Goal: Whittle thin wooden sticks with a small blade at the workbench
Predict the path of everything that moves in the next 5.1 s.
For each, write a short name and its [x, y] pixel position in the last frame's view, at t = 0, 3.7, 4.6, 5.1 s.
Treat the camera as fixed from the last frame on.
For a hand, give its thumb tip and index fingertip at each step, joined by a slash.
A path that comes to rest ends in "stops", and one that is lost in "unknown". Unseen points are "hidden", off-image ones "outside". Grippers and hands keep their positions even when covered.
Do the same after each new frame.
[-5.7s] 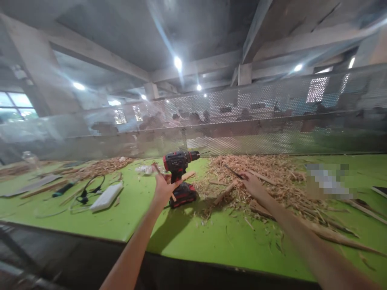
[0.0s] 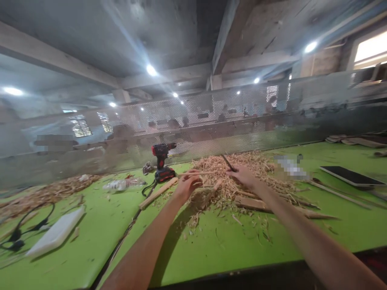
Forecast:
thin wooden stick: [198, 173] hidden [208, 174] [209, 173]
small carving blade: [229, 164] [227, 170] [217, 171] [220, 171]

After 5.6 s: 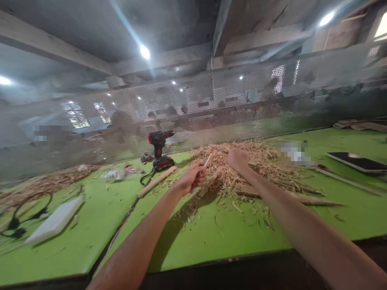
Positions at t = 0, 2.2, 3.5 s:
small carving blade: [229, 158] [218, 161] hidden
left hand: [207, 167]/[202, 170] [210, 166]/[206, 171] [212, 169]/[210, 173]
right hand: [230, 157]/[231, 160] [223, 162]/[222, 162] unknown

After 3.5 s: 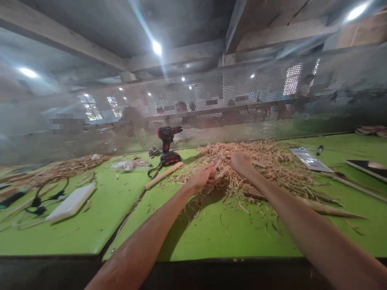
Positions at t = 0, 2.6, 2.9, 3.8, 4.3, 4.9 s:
thin wooden stick: [215, 166] [223, 168] [213, 163] [216, 161] [214, 162] [212, 163]
small carving blade: hidden [235, 159] [234, 154] [228, 158] [224, 160] [229, 155]

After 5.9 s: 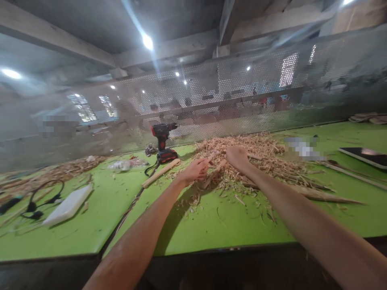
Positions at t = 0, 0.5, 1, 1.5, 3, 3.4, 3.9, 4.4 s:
thin wooden stick: [209, 160] [208, 157] [209, 158] [205, 156] [210, 158] [204, 155] [210, 159] [219, 161]
small carving blade: [222, 154] [222, 154] [223, 154] [235, 146] hidden [223, 150] [219, 156] [239, 147]
left hand: [213, 160]/[211, 167] [210, 157]/[209, 165] [212, 160]/[210, 167] [208, 158]/[209, 164] [215, 161]/[213, 168] [206, 156]/[203, 163] [213, 157]/[208, 165] [220, 163]/[222, 170]

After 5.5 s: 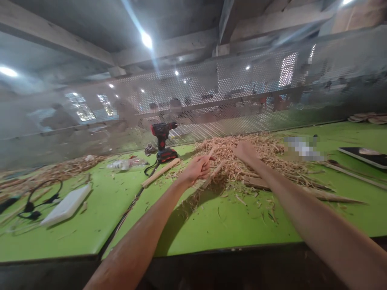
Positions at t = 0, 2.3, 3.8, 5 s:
thin wooden stick: [209, 155] [208, 158] [210, 154] [209, 145]
small carving blade: [234, 147] [232, 146] [219, 148] [216, 154]
left hand: [212, 157]/[216, 163] [211, 159]/[212, 166] [211, 155]/[211, 152] [211, 158]/[210, 158]
right hand: [233, 148]/[234, 152] [234, 149]/[237, 152] [211, 149]/[211, 160] [218, 156]/[219, 158]

